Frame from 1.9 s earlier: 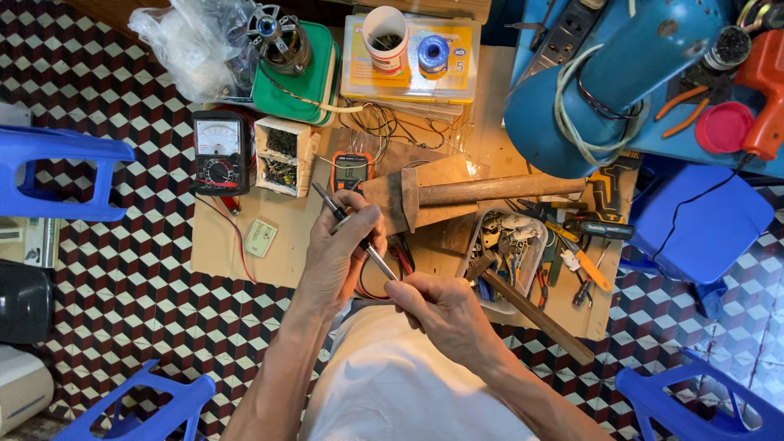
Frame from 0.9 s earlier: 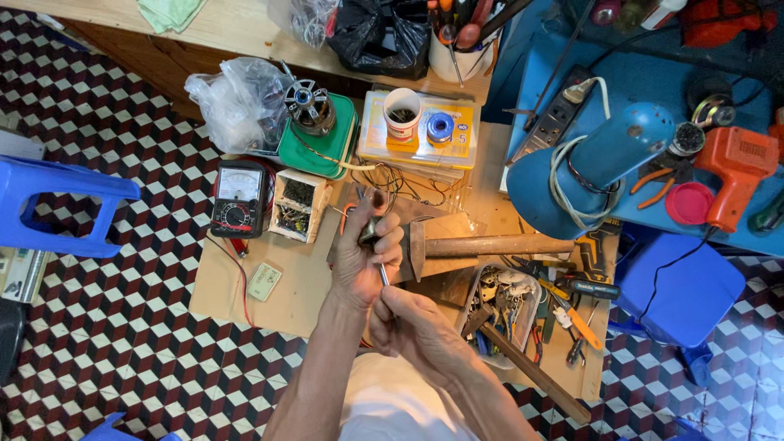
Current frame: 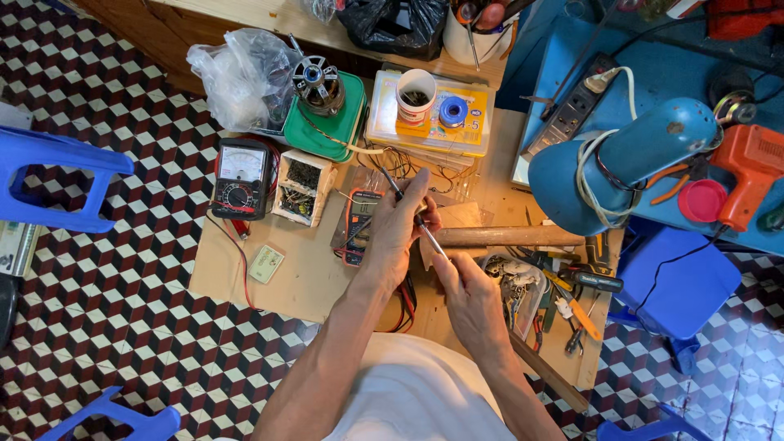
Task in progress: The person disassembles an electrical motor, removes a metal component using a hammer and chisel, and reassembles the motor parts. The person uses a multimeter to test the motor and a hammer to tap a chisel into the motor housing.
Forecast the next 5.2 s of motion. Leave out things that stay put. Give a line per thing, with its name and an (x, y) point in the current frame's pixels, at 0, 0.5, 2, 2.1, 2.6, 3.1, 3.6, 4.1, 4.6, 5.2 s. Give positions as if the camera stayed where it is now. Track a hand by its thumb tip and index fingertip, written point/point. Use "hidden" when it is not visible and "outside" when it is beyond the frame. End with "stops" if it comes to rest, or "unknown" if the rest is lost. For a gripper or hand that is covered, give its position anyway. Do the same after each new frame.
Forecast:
metal motor rotor with long shaft: (414, 213) (420, 218) (408, 223) (408, 221) (472, 279) (481, 317) (476, 291) (480, 302) (489, 316) (478, 317)
left hand: (423, 175)/(426, 195) (429, 187)/(437, 201) (404, 188)/(416, 196) (399, 195)/(411, 198) (468, 312)/(477, 259) (452, 231)/(484, 237) (453, 225)/(464, 236) (458, 227)/(473, 241) (466, 230)/(484, 243) (461, 235)/(476, 248)
right hand: (438, 260)/(440, 275) (456, 264)/(455, 278) (460, 263)/(454, 270) (482, 257)/(465, 248) (492, 271)/(469, 260) (497, 286)/(465, 301) (470, 281)/(475, 275) (488, 294)/(466, 291) (491, 294)/(471, 287) (497, 291)/(462, 290)

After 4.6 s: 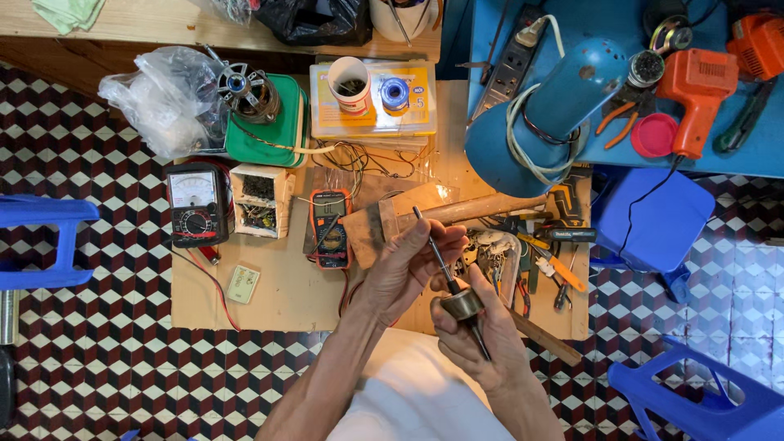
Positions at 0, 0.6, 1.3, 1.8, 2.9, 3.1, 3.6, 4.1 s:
metal motor rotor with long shaft: (462, 304) (450, 308) (469, 287) (462, 310) (501, 216) (501, 217) hidden hidden
small metal bushing: hidden hidden (441, 220) hidden hidden hidden (504, 178) (508, 196)
left hand: (420, 224)/(442, 232) (418, 229)/(437, 238) (438, 213)/(453, 220) (348, 155)/(364, 151) (466, 177)/(464, 154) (473, 177)/(470, 164) (502, 187)/(495, 170) (504, 203)/(496, 183)
right hand: (459, 282)/(440, 278) (464, 278)/(432, 283) (448, 287)/(447, 277) (477, 293)/(451, 297) (492, 222)/(512, 217) (495, 221)/(512, 211) (527, 214)/(522, 202) (512, 223)/(523, 197)

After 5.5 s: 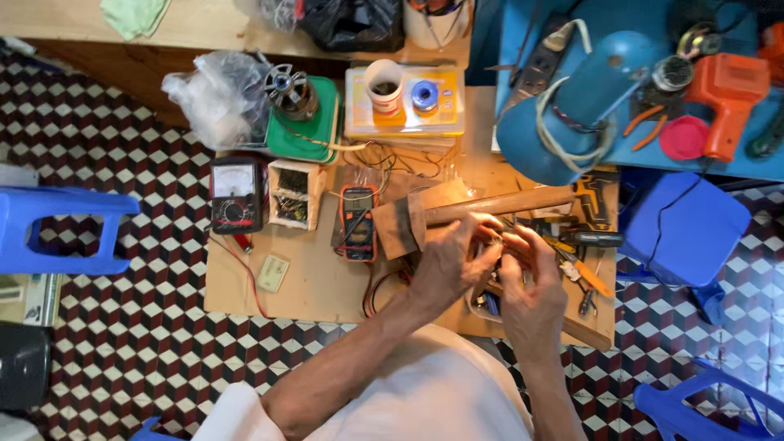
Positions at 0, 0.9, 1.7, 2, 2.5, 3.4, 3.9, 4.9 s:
round electric motor housing with wires: (292, 93) (292, 93) (292, 93) (292, 93) (292, 93) (273, 123) (398, 164) (460, 164)
small metal bushing: (499, 240) (489, 296) (460, 300) (432, 299) (427, 297) (447, 318) (451, 306) (477, 268)
left hand: (498, 247)/(491, 224) (406, 289)/(404, 287) (379, 285)/(385, 279) (336, 293)/(332, 274) (299, 233)/(267, 216) (302, 126)/(247, 113) (412, 194)/(400, 149) (470, 191)/(453, 146)
right hand: (508, 261)/(517, 232) (502, 294)/(497, 287) (468, 291)/(463, 281) (441, 282)/(435, 275) (434, 286)/(426, 278) (456, 305)/(450, 298) (459, 293)/(450, 286) (484, 256)/(473, 252)

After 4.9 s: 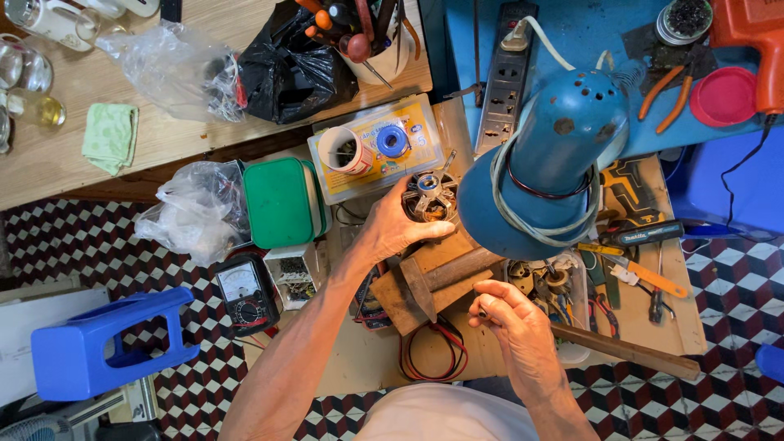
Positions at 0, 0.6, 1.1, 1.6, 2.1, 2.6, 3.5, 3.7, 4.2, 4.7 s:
round electric motor housing with wires: (431, 200) (433, 199) (432, 201) (434, 203) (432, 204) (420, 203) (416, 219) (412, 221) (415, 208) (413, 204)
left hand: (449, 231)/(427, 169) (452, 230)/(433, 175) (451, 233)/(424, 170) (449, 232)/(425, 172) (445, 234)/(416, 171) (437, 234)/(402, 177) (428, 242)/(406, 192) (431, 247)/(406, 199) (430, 236)/(399, 180) (433, 231)/(399, 175)

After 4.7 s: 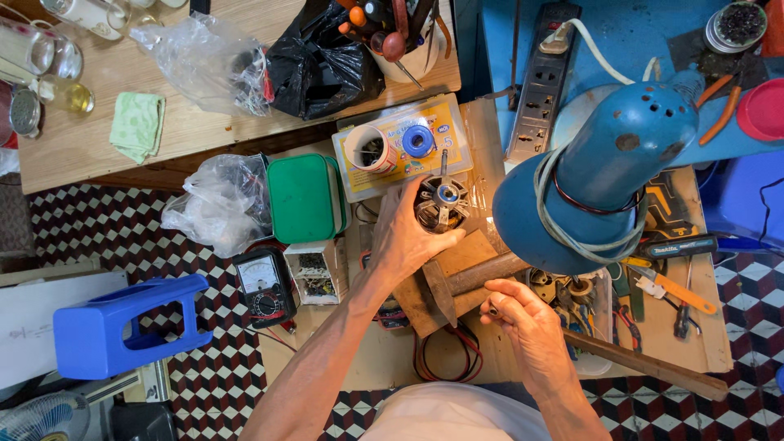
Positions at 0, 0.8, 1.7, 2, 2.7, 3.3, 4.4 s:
round electric motor housing with wires: (441, 205) (448, 208) (443, 209) (442, 209) (425, 217) (404, 221) (321, 283)
small metal bushing: (492, 311) (491, 310) (490, 308) (490, 308) (489, 307) (486, 303) (462, 331)
left hand: (460, 234)/(427, 173) (466, 239)/(431, 180) (469, 235)/(432, 181) (467, 238)/(433, 180) (451, 245)/(415, 186) (414, 236)/(395, 193) (303, 290)/(322, 257)
right hand: (499, 295)/(487, 286) (498, 295)/(485, 286) (497, 294)/(485, 286) (497, 294)/(485, 286) (497, 292)/(485, 285) (496, 293)/(487, 286) (476, 340)/(469, 325)

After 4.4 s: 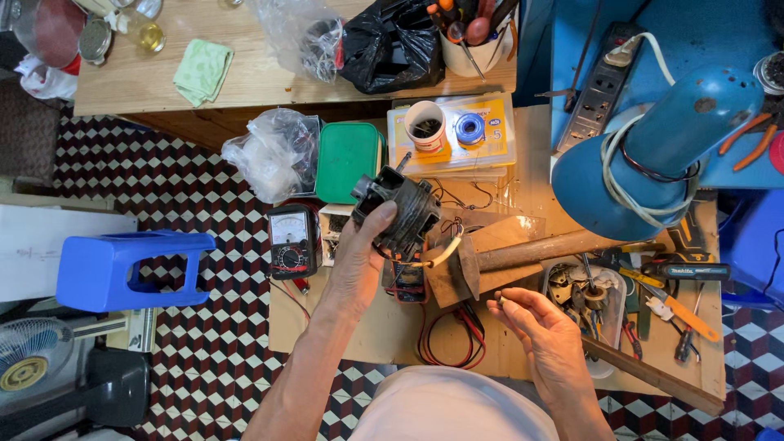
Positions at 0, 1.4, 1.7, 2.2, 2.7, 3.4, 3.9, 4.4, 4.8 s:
round electric motor housing with wires: (398, 213) (387, 271) (398, 275) (406, 271) (391, 258) (385, 259) (383, 261) (381, 260) (391, 259)
small metal bushing: (499, 298) (507, 366) (498, 361) (499, 361) (501, 354) (502, 352) stops
left hand: (388, 209)/(397, 195) (345, 256)/(413, 262) (351, 259)/(421, 261) (357, 254)/(423, 254) (340, 245)/(407, 236) (397, 277)/(383, 241) (418, 283)/(366, 238) (359, 256)/(375, 234) (343, 248)/(393, 236)
right hand: (513, 304)/(504, 294) (522, 358)/(508, 355) (511, 352)/(499, 349) (514, 353)/(501, 348) (515, 348)/(504, 342) stops

